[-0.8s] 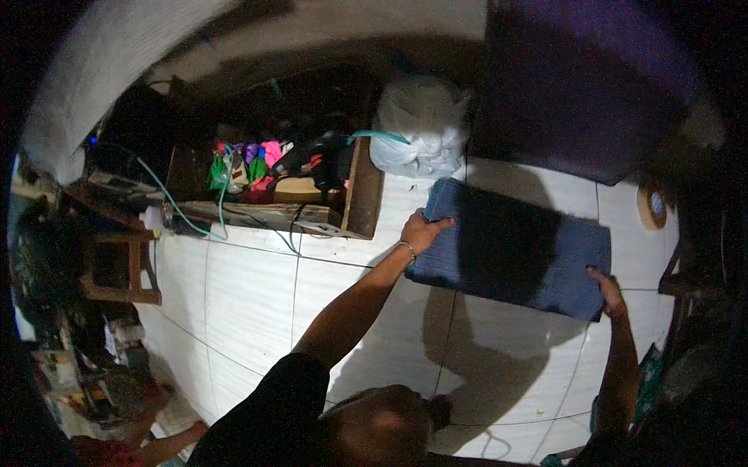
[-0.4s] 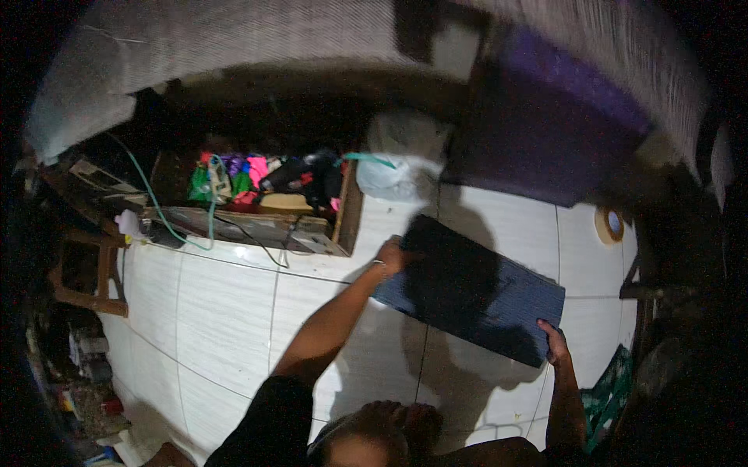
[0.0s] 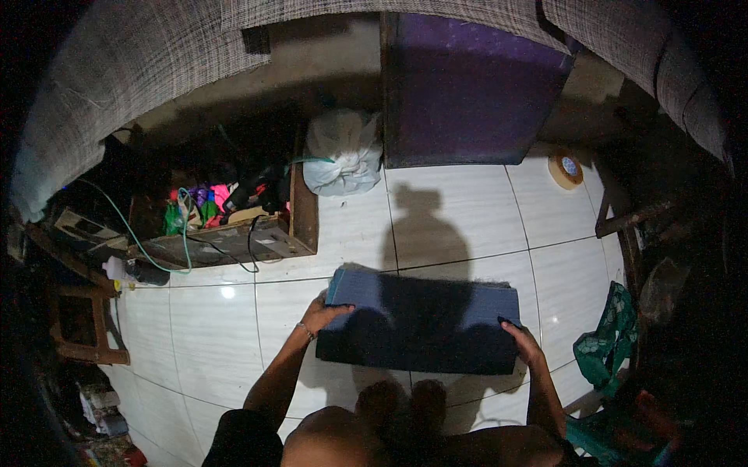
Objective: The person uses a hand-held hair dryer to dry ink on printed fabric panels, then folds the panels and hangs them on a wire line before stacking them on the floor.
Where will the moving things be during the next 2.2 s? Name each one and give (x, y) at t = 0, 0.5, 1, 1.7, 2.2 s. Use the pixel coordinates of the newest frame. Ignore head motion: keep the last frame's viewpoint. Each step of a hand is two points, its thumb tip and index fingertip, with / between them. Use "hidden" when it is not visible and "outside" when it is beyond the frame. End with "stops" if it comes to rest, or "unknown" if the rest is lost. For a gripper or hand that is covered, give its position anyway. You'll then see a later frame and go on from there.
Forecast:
stack of dark blue fabric panels: (418, 321) (419, 330) (420, 330) (430, 284) (445, 272)
left hand: (354, 305)/(341, 294) (350, 275)/(350, 283) (372, 309)/(361, 286) (362, 303)/(346, 277) (379, 290)/(368, 251)
right hand: (505, 322)/(502, 322) (513, 292)/(502, 301) (467, 307)/(482, 294) (484, 310)/(499, 284) (487, 300)/(498, 266)

